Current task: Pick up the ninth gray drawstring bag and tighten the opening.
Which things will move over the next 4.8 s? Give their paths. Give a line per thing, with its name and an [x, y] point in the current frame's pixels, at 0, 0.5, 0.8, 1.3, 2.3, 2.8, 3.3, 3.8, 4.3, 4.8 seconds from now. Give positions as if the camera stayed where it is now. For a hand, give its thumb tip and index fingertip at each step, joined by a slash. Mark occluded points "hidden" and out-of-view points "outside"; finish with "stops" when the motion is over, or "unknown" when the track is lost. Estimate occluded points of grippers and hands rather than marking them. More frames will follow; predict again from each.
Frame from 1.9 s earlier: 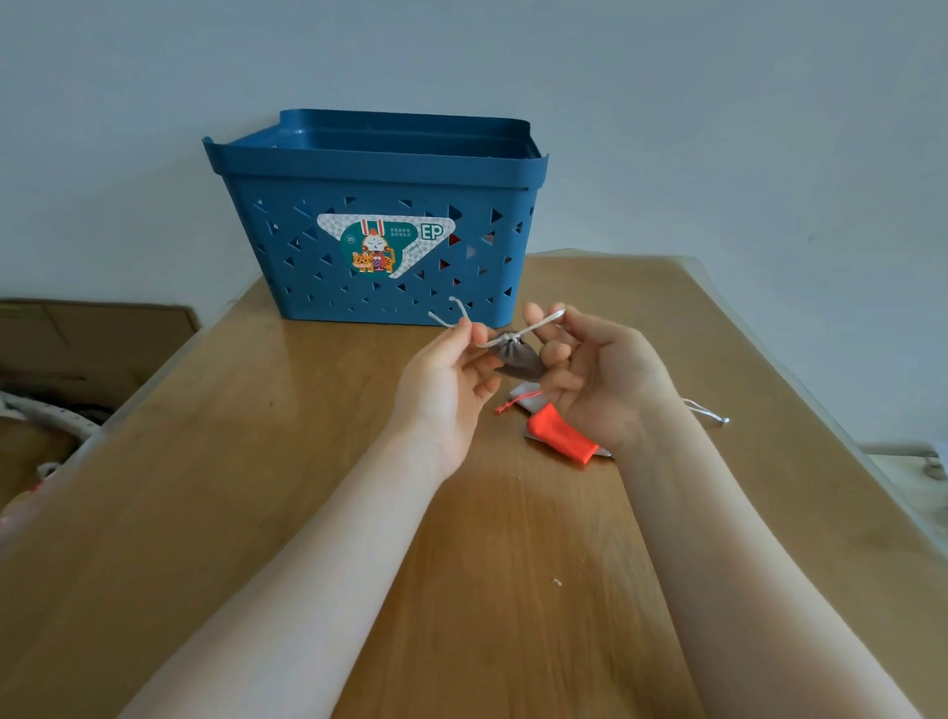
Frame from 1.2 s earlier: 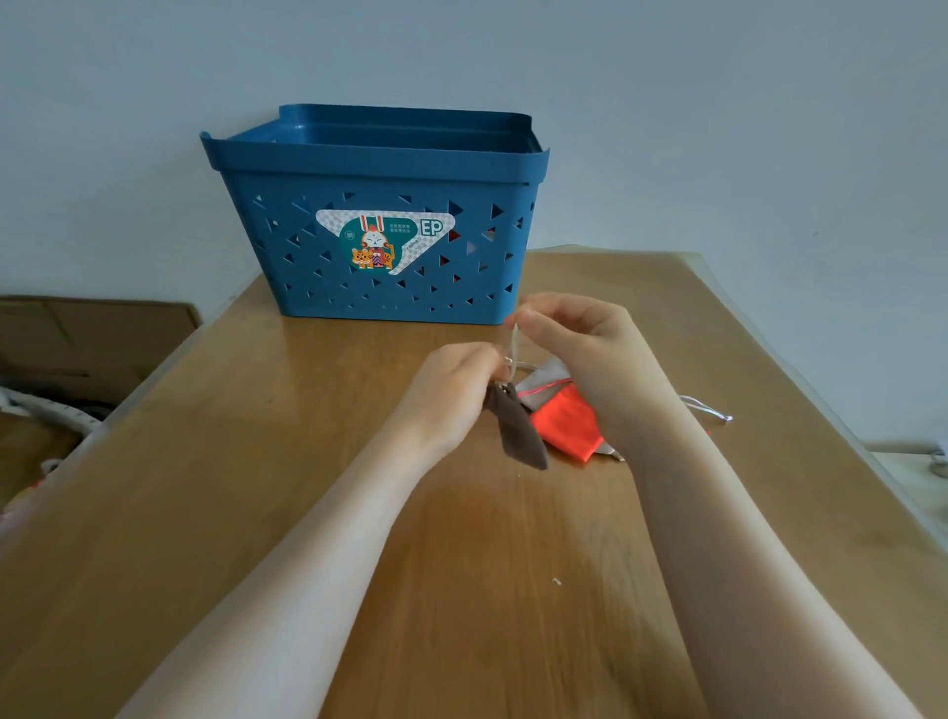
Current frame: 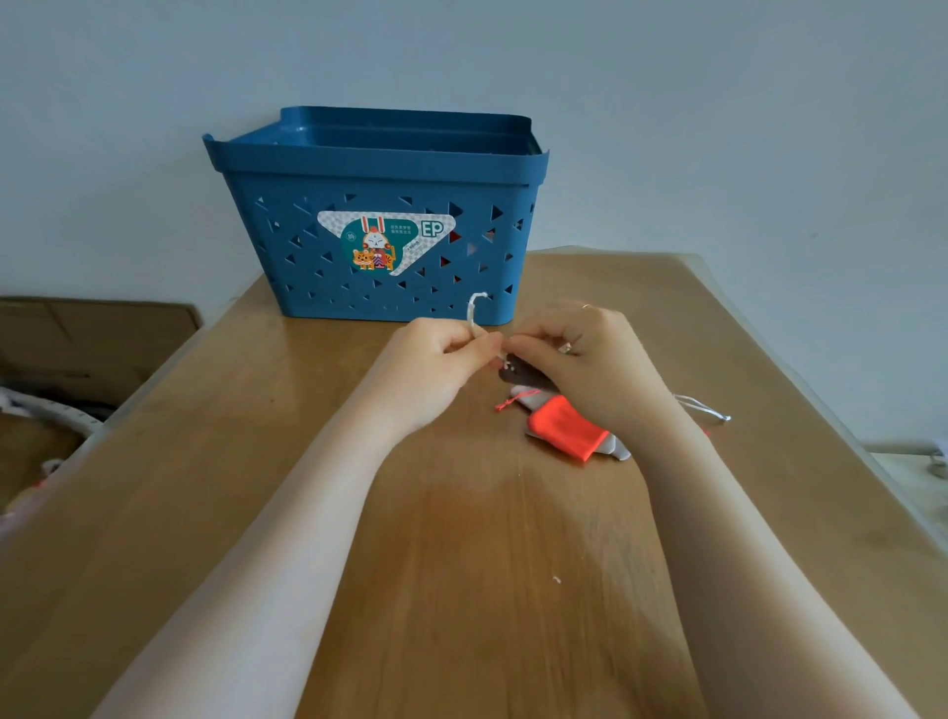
small dark gray drawstring bag: [527, 374] [511, 341] [522, 363] [507, 375] [502, 383] [508, 386] [517, 370] [531, 353] [529, 374] [518, 350]
left hand: [501, 329]/[510, 366] [499, 338]/[505, 340] [505, 337]/[516, 340] [509, 326]/[516, 327] [510, 318]/[509, 316] [514, 321]/[503, 326] [506, 313]/[496, 320] [502, 312]/[509, 325] [503, 328]/[511, 344] [509, 312]/[508, 344]
right hand: [512, 341]/[504, 356] [509, 346]/[506, 349] [529, 362]/[532, 371] [525, 315]/[510, 326] [514, 338]/[507, 345] [521, 340]/[512, 360] [531, 319]/[523, 326] [538, 299]/[527, 330] [536, 319]/[526, 337] [550, 287]/[527, 300]

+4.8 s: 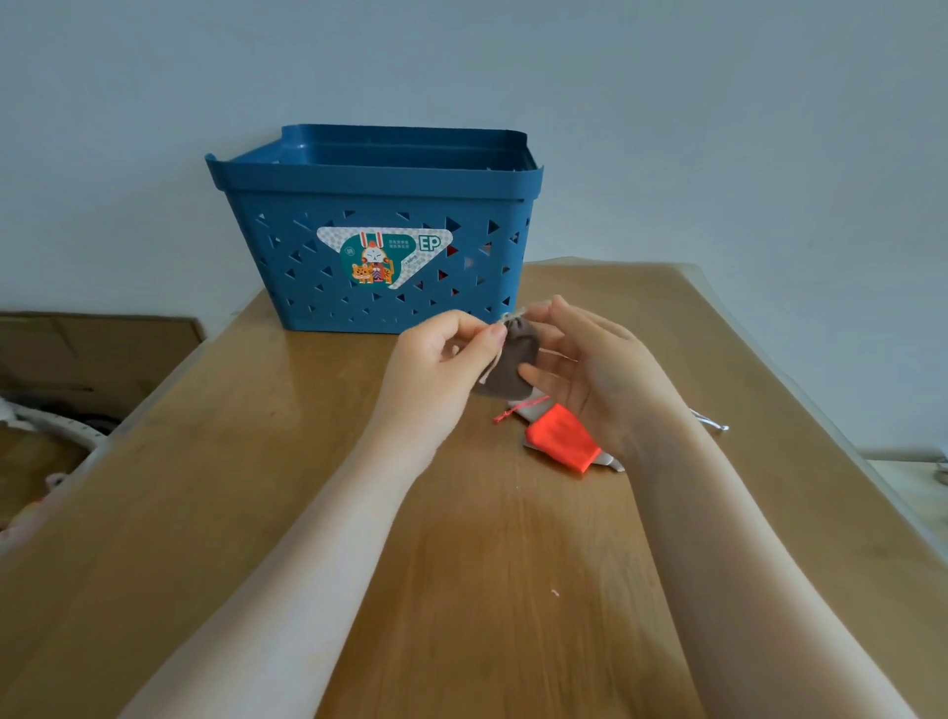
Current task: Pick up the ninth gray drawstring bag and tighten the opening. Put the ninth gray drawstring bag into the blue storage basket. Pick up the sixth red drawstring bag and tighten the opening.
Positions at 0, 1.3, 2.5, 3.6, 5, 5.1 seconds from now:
red drawstring bag: [563, 439] [563, 439] [564, 412] [519, 387] [498, 405] [512, 413]
left hand: [501, 325]/[501, 357] [489, 137]/[482, 155] [501, 366]/[512, 291] [496, 366]/[455, 406] [475, 296]/[504, 286] [506, 339]/[518, 319]
right hand: [542, 300]/[519, 313] [518, 223]/[507, 234] [588, 379]/[588, 374] [606, 309]/[604, 348] [520, 322]/[506, 342] [526, 314]/[507, 336]

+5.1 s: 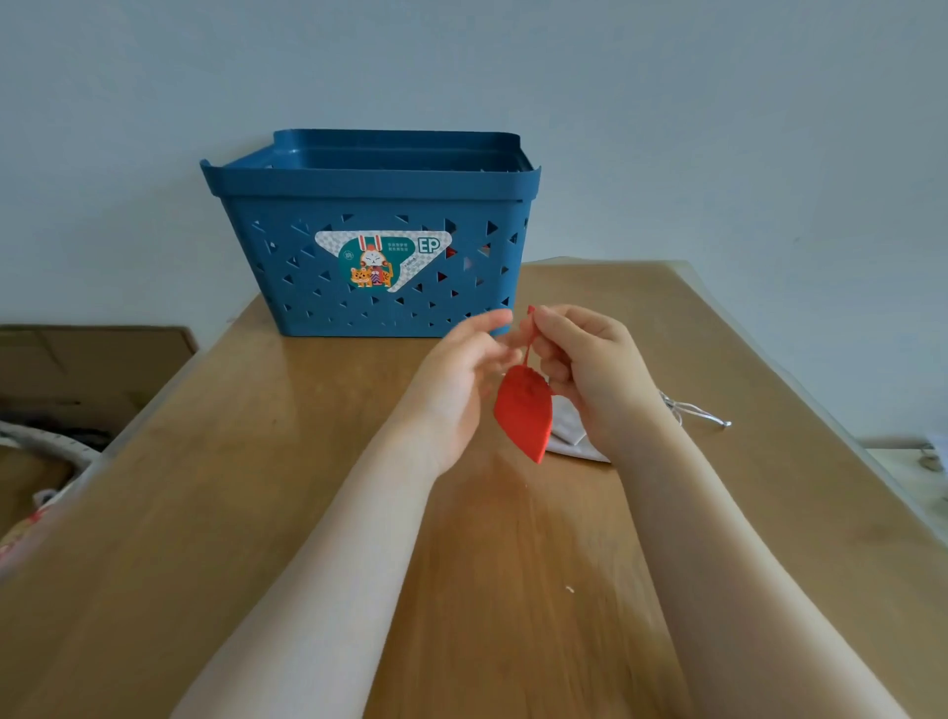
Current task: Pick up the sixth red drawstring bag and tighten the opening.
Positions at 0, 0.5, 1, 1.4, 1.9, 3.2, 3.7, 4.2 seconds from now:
red drawstring bag: [524, 412] [514, 427] [525, 433] [526, 465] [516, 460] [531, 431] [511, 426] [493, 449]
left hand: [515, 338]/[525, 318] [504, 328]/[516, 342] [477, 354]/[475, 367] [512, 367]/[507, 388] [516, 340]/[504, 385] [503, 361]/[515, 359] [495, 362]/[510, 352] [504, 347]/[530, 338]
right hand: [535, 313]/[517, 335] [544, 335]/[526, 339] [576, 284]/[533, 303] [534, 297]/[497, 326] [509, 311]/[476, 298] [507, 362]/[500, 367] [510, 378]/[506, 394] [507, 366]/[499, 387]

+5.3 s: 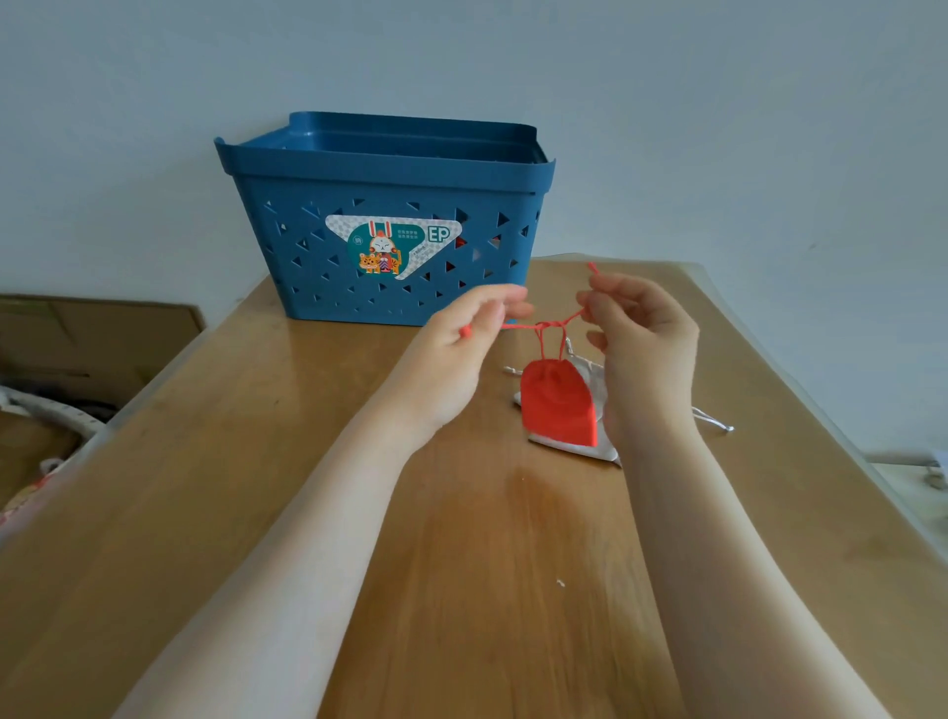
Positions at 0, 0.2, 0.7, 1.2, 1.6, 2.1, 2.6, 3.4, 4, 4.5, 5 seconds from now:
red drawstring bag: [558, 402] [529, 366] [541, 413] [518, 430] [495, 427] [514, 389] [522, 402] [547, 439] [532, 422] [531, 412] [500, 405]
left hand: [495, 298]/[533, 296] [455, 274]/[491, 266] [504, 354]/[511, 382] [506, 340]/[494, 384] [526, 324]/[535, 353] [539, 330]/[547, 359] [517, 342]/[520, 379] [538, 352]/[523, 398] [519, 340]/[528, 372] [517, 352]/[530, 356] [506, 344]/[517, 347]
right hand: [594, 302]/[589, 281] [597, 306]/[601, 282] [598, 336]/[580, 312] [505, 386]/[507, 376] [518, 339]/[502, 374] [529, 310]/[514, 355] [568, 346]/[535, 303] [529, 337]/[503, 283] [514, 357]/[498, 338] [528, 341]/[516, 344] [518, 356]/[523, 385]

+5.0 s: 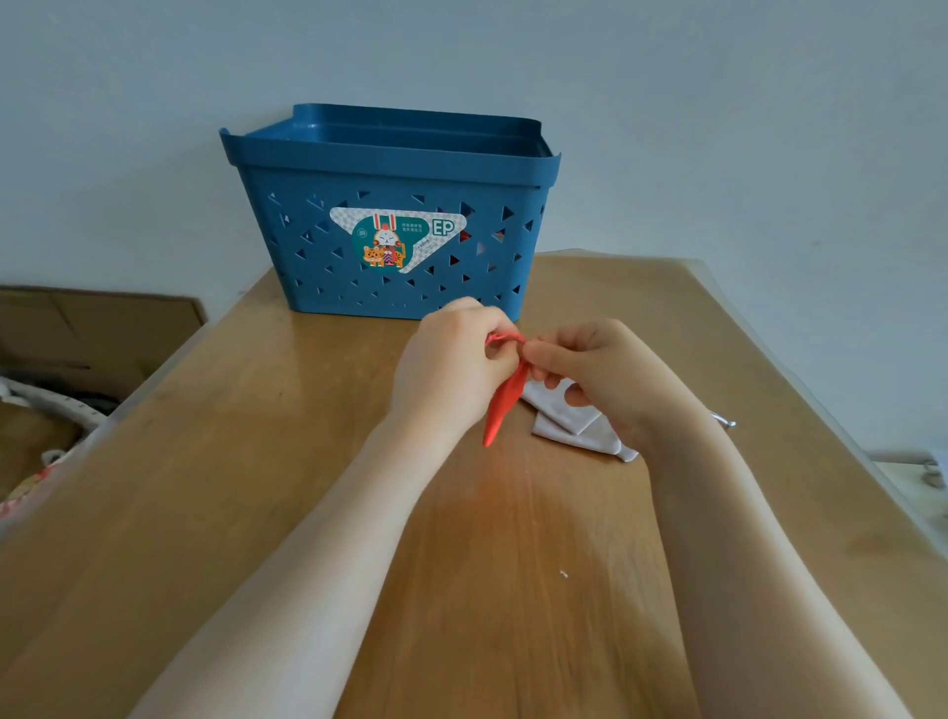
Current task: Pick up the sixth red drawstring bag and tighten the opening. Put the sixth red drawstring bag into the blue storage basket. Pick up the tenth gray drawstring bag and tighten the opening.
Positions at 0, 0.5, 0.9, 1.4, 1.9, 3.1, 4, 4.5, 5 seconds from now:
red drawstring bag: [505, 397] [532, 369] [533, 372] [551, 352] [534, 378] [544, 332] hidden hidden hidden
light gray drawstring bag: [564, 406] [564, 406] [564, 406] [564, 406] [564, 406] [564, 406] [564, 406] [564, 406] [603, 392]
left hand: [511, 337]/[522, 340] [540, 316]/[535, 325] [525, 316]/[529, 340] [496, 324]/[508, 314] [501, 330]/[518, 327] [552, 336]/[572, 297] [477, 112]/[474, 88] [530, 254]/[545, 278] [523, 354]/[538, 374]
right hand: [523, 349]/[529, 378] [541, 306]/[530, 321] [533, 314]/[528, 332] [564, 306]/[590, 305] [575, 315]/[624, 325] [567, 296]/[576, 327] [565, 207]/[558, 214] [597, 341]/[586, 354] [617, 369]/[602, 364]

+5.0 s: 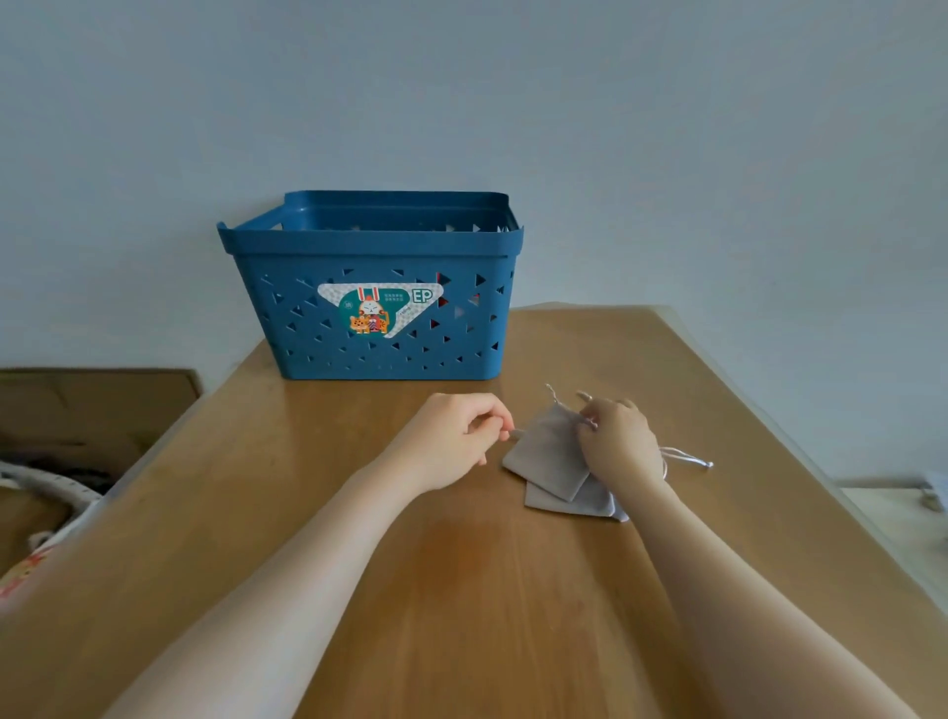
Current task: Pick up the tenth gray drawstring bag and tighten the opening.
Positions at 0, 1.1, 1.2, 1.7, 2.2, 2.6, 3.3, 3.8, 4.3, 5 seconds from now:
light gray drawstring bag: [551, 454] [488, 441] [488, 446] [524, 403] [540, 434] [508, 460] [540, 460] [548, 464] [550, 451] [546, 523]
left hand: [499, 412]/[515, 429] [452, 349]/[470, 384] [452, 357]/[477, 388] [455, 360]/[483, 358] [463, 384]/[469, 400] [443, 365]/[448, 402] [534, 437]/[521, 483] [527, 412]/[516, 466] [511, 396]/[535, 450] [514, 426]/[511, 456]
right hand: [593, 418]/[580, 413] [556, 412]/[547, 430] [558, 415]/[547, 436] [605, 347]/[615, 389] [651, 385]/[651, 401] [602, 377]/[600, 401] [525, 377]/[521, 430] [523, 419]/[507, 417] [529, 402]/[529, 418] [517, 442]/[513, 451]

